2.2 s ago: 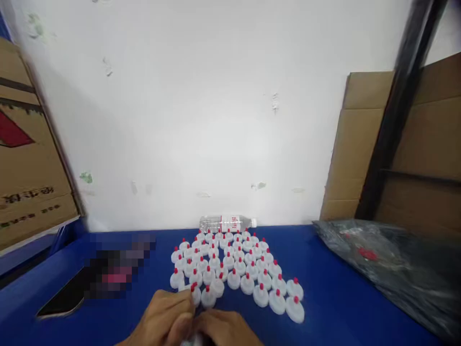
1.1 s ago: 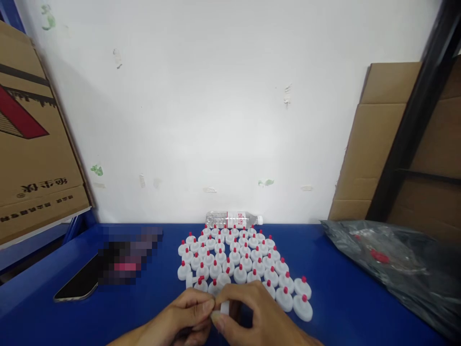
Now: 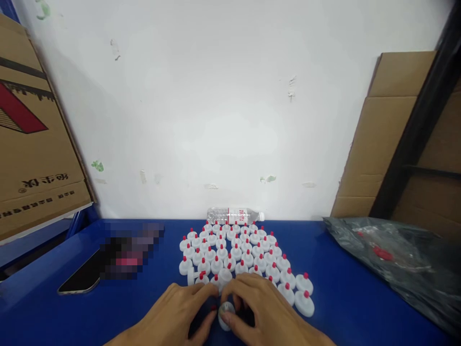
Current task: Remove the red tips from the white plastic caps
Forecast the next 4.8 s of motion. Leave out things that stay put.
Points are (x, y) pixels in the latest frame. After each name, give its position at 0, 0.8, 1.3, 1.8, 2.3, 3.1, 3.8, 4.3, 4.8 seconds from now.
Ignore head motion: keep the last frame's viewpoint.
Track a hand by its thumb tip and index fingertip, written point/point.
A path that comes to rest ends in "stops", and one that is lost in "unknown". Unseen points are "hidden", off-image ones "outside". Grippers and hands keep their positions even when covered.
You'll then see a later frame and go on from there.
white plastic cap: (191, 276) hidden hidden (208, 274) (222, 313) (243, 283) (239, 318) stops
white plastic cap: (202, 280) (202, 280) (202, 280) (202, 280) (202, 280) (202, 280) (202, 280) (201, 284) (205, 297)
small red tip: hidden hidden hidden hidden (205, 308) (200, 330) stops
small red tip: (202, 275) (202, 275) (202, 275) (202, 275) (202, 275) (202, 275) (202, 275) (198, 274) (189, 294)
left hand: (210, 310)/(219, 304) (193, 279)/(201, 277) (196, 266)/(207, 258) (194, 290)/(204, 292) (208, 309)/(207, 315) (196, 334)/(197, 339) (201, 324)/(200, 324) (199, 275)/(196, 283) (197, 286)/(191, 306)
right hand: (227, 318)/(222, 309) (226, 297)/(224, 313) (228, 293)/(221, 306) (221, 314)/(214, 280) outside/(212, 302) (241, 282)/(238, 284) (237, 295)/(245, 312) (238, 285)/(249, 309) (225, 311)/(219, 291)

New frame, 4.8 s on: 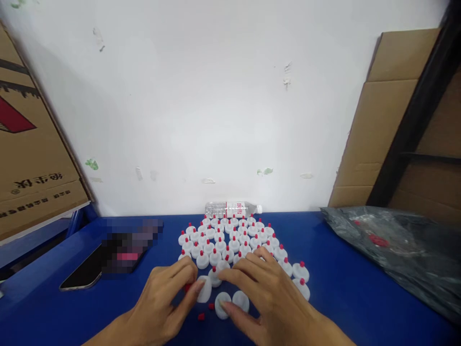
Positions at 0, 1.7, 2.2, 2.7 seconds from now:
white plastic cap: (203, 288) hidden hidden (262, 298)

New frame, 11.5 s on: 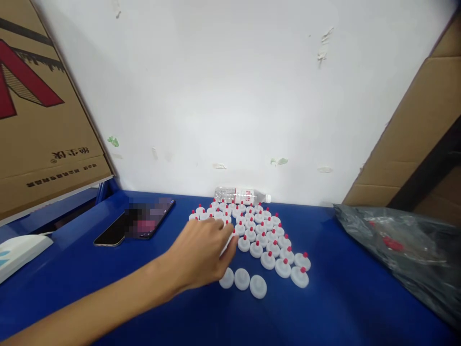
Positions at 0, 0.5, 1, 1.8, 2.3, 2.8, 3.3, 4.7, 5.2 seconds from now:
white plastic cap: hidden hidden (226, 262) (244, 286) (265, 256) (260, 256) (253, 266) hidden hidden
white plastic cap: hidden (224, 246) (224, 246) (224, 246) (224, 246) (224, 246) (224, 246) (247, 281) (244, 279)
small red tip: hidden hidden (223, 244) (223, 244) (223, 244) (223, 244) (223, 244) hidden (214, 268)
left hand: (232, 233)/(219, 242) (222, 248)/(221, 247) (221, 256)/(218, 262) (228, 282)/(227, 296) (215, 249)/(211, 262) (214, 261)/(209, 269) (215, 258)/(211, 268) (224, 278)/(239, 275) (224, 265)/(234, 267)

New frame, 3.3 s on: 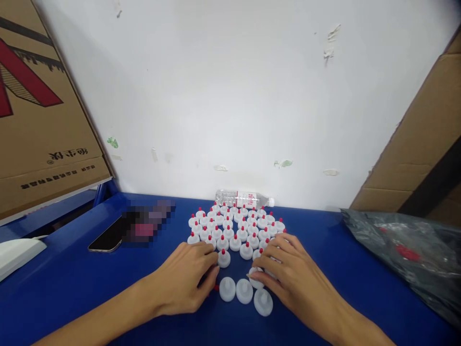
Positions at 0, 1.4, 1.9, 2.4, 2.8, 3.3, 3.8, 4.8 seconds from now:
white plastic cap: (223, 259) (251, 297) (247, 294) (261, 258) (259, 259) (241, 260) (232, 270) (232, 270)
white plastic cap: (274, 269) (274, 269) hidden hidden hidden hidden hidden (266, 254)
small red tip: (223, 252) hidden (214, 280) hidden hidden hidden hidden hidden
left hand: (215, 267)/(210, 278) (224, 291)/(241, 288) (224, 277)/(236, 278) (214, 250)/(213, 261) (212, 271)/(218, 275) (214, 266)/(218, 273) (215, 266)/(220, 273) (212, 258)/(222, 262)
right hand: (252, 273)/(254, 273) (241, 301)/(239, 283) (238, 300)/(239, 291) (269, 262)/(258, 258) (262, 262)/(254, 261) (257, 267)/(243, 261) (264, 262)/(247, 263) (277, 253)/(273, 257)

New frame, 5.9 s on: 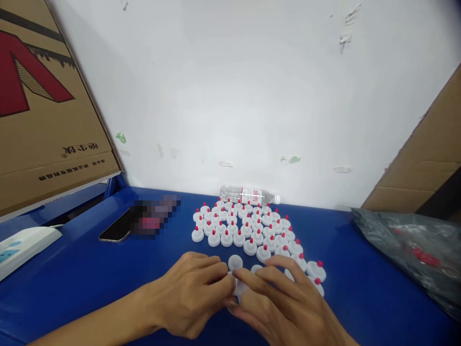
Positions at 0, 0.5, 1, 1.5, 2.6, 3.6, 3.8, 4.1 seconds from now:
white plastic cap: (239, 287) (272, 240) (259, 244) (250, 255) (249, 255) (247, 262) stops
left hand: (230, 293)/(224, 307) (215, 248)/(212, 261) (218, 245)/(216, 259) (220, 250)/(218, 262) (226, 267)/(237, 272) (225, 261)/(226, 271) (224, 261)/(226, 271) (222, 258)/(226, 266)
right hand: (238, 298)/(234, 302) (279, 245)/(268, 243) (270, 250)/(260, 245) (267, 260)/(244, 254) (258, 264)/(246, 259) (257, 267)/(245, 259) (264, 255)/(255, 250) (258, 263)/(256, 259)

